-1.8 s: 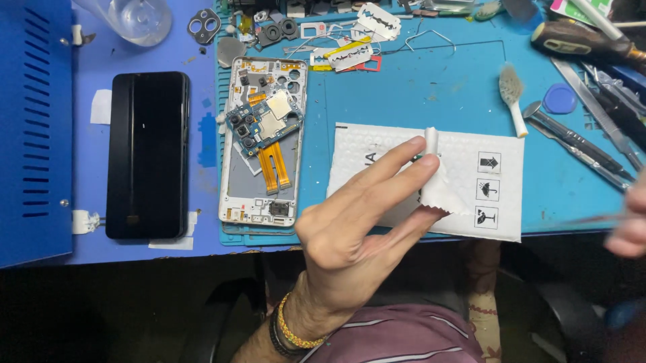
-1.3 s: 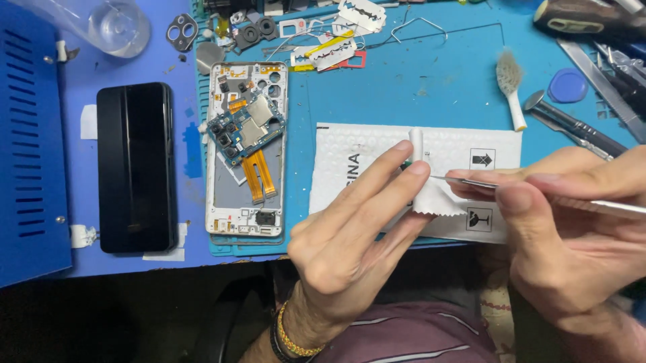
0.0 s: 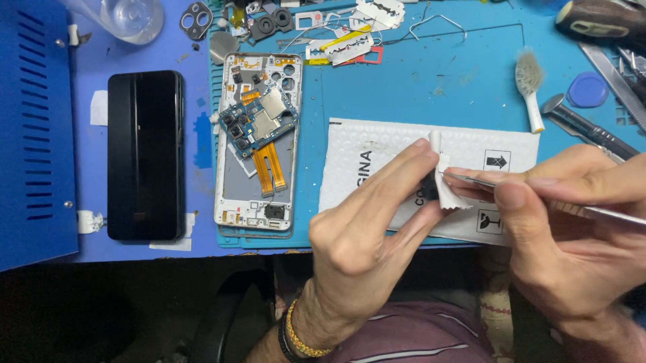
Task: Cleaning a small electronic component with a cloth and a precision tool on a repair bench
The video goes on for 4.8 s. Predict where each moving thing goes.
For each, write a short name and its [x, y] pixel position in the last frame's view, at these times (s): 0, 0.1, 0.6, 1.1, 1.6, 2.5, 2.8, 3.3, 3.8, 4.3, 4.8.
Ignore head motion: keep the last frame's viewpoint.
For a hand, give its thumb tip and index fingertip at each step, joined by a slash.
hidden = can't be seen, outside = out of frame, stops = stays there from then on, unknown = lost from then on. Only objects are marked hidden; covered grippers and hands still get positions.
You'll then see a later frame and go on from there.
white cleaning cloth: [444, 179] [441, 179] [435, 177] [431, 172] [435, 173] stops
metal precision knife: [557, 204] [554, 198] [540, 208] [539, 208] [537, 208] [537, 203] [537, 199] stops
left hand: [437, 192]/[430, 156] [432, 190]/[427, 155] [421, 191]/[421, 160] [419, 191]/[419, 162] [417, 192]/[420, 161] [422, 195]/[421, 158] [424, 196]/[421, 159] [421, 196]/[420, 159] [422, 195]/[418, 157] [428, 194]/[416, 157] [429, 198]/[418, 158]
right hand: [503, 176]/[541, 188] [497, 170]/[529, 186] [494, 179]/[532, 195] [501, 178]/[511, 198] [504, 179]/[523, 205] [501, 168]/[481, 191] [507, 174]/[496, 196] [508, 178]/[526, 186] [507, 176]/[543, 181] [510, 174]/[485, 181] [515, 174]/[500, 190]

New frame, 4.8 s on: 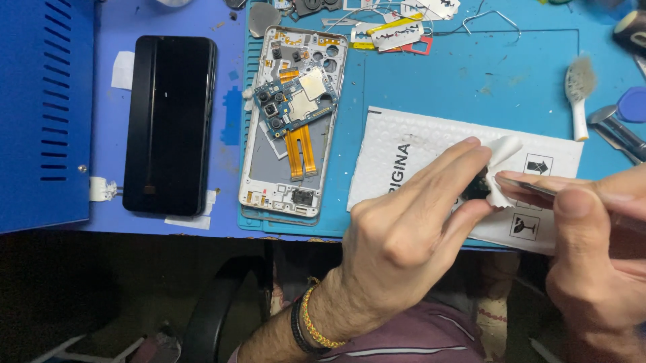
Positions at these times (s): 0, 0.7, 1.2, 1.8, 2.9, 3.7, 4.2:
white cleaning cloth: [499, 169] [498, 170] [491, 174] [497, 180] [496, 186] [494, 190] [491, 193]
small dark circuit board: [477, 186] [476, 186] [473, 189] [477, 189] [480, 198] [474, 197] [471, 199]
right hand: [572, 181]/[546, 197] [560, 187]/[581, 195] [558, 186]/[538, 193] [582, 176]/[537, 206] [566, 177]/[553, 198] [560, 187]/[580, 189] [563, 184]/[555, 195]

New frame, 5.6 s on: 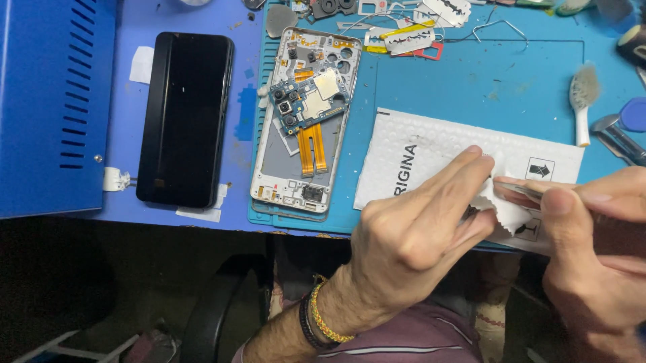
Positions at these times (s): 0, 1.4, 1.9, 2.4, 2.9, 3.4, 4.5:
white cleaning cloth: [499, 198] [500, 199] [507, 204] [499, 186] [499, 173] [536, 173] [524, 193]
metal precision knife: [583, 210] [581, 209] [588, 205] [565, 215] [540, 225] hidden hidden
small dark circuit board: [470, 210] hidden hidden hidden hidden [488, 187] [486, 181]
left hand: [489, 203]/[484, 162] [487, 203]/[486, 161] [498, 207]/[495, 163] [473, 191]/[490, 157] [489, 197]/[492, 158] [514, 211]/[486, 154] [503, 229]/[482, 143]
right hand: [552, 177]/[542, 211] [554, 182]/[547, 199] [571, 179]/[548, 197] [614, 207]/[612, 167] [507, 168]/[512, 175] [572, 169]/[582, 158] [553, 197]/[537, 178]

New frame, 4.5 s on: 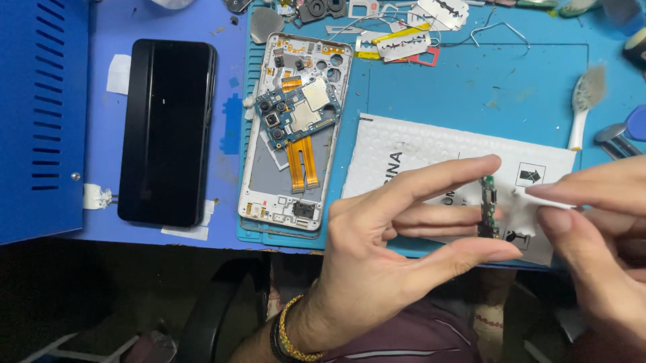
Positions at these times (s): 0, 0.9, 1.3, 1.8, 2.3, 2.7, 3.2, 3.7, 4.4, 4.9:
white cleaning cloth: [527, 207] [523, 210] [510, 208] [495, 195] [505, 209] [505, 207] [514, 207] [512, 206] [507, 204] [507, 197]
metal precision knife: hidden hidden hidden [556, 289] [594, 255] [624, 228] [605, 220] [629, 217] [597, 246] [592, 248]
small dark circuit board: [489, 207] [482, 207] [479, 205] [480, 177] [486, 183] [480, 181] [483, 184] [480, 182] [482, 184] [490, 207]
left hand: [507, 260]/[484, 165] [499, 254]/[480, 169] [500, 242]/[483, 171] [486, 215]/[493, 185] [503, 225]/[500, 193] [502, 220]/[496, 192] [504, 222]/[497, 192] [505, 222]/[498, 193] [500, 222]/[500, 193] [506, 221]/[487, 181]
right hand: [557, 212]/[540, 191] [555, 211]/[532, 193] [529, 222]/[513, 197] [510, 228]/[511, 195] unknown

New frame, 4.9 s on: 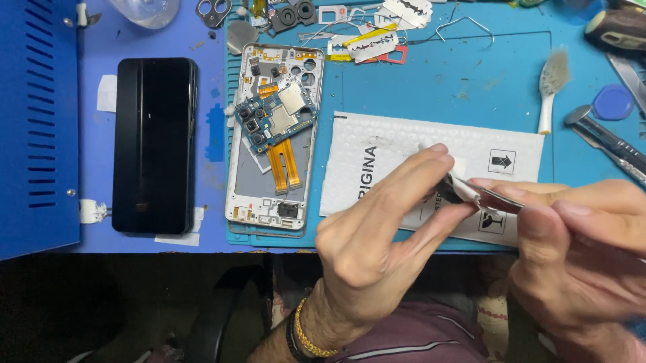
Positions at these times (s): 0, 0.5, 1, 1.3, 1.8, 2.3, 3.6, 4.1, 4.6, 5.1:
white cleaning cloth: [462, 178] [457, 180] [452, 180] [448, 181] [451, 181] [446, 170] [450, 176] [439, 180] stops
metal precision knife: [557, 224] [558, 226] [558, 224] [552, 224] [554, 225] [530, 220] [526, 207] [523, 187] [531, 184] [531, 175]
small dark circuit board: [448, 189] [444, 189] [441, 187] [438, 191] [440, 190] [436, 192] [436, 194] [430, 191] [432, 196] [433, 199]
left hand: [466, 202]/[440, 164] [457, 194]/[442, 160] [452, 196]/[436, 166] [444, 195]/[434, 164] [450, 197]/[435, 166] [447, 192]/[434, 170] [448, 199]/[429, 168] [447, 198]/[423, 164] [446, 197]/[428, 171] [449, 200]/[424, 170]
right hand: [544, 197]/[544, 217] [542, 205]/[543, 205] [538, 193]/[489, 197] [529, 192]/[484, 200] [528, 194]/[488, 193] [508, 189]/[478, 194] [496, 181]/[475, 179] [502, 171]/[519, 172] [507, 169]/[517, 162] [499, 158]/[518, 158]

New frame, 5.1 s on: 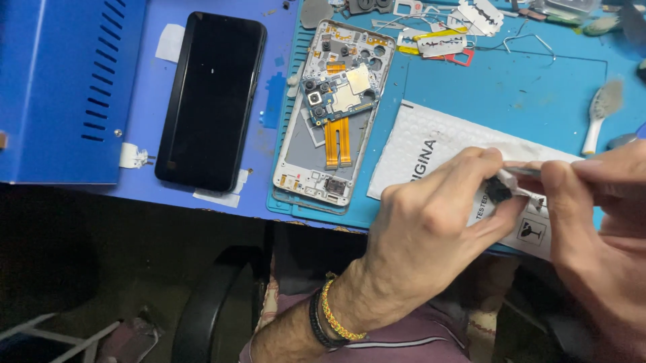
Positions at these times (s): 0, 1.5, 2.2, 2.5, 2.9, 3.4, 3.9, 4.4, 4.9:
white cleaning cloth: [510, 175] [513, 163] [514, 165] [514, 165] [512, 162] [513, 161] [517, 171] [520, 177] [539, 183]
metal precision knife: [583, 184] [582, 184] [585, 186] [586, 188] [585, 188] [583, 185] [588, 190] [593, 195] [631, 190]
left hand: [509, 194]/[499, 160] [509, 198]/[497, 164] [513, 197]/[499, 165] [514, 196]/[498, 164] [514, 198]/[499, 167] [510, 198]/[500, 166] [520, 198]/[501, 169] [514, 207]/[503, 166] [527, 207]/[503, 165]
right hand: [553, 165]/[573, 166] [557, 169]/[579, 173] [562, 169]/[565, 175] [561, 173]/[562, 177] [558, 178]/[582, 172] [555, 175]/[567, 175] [592, 181]/[567, 186] [525, 193]/[542, 160] [575, 168]/[566, 200]

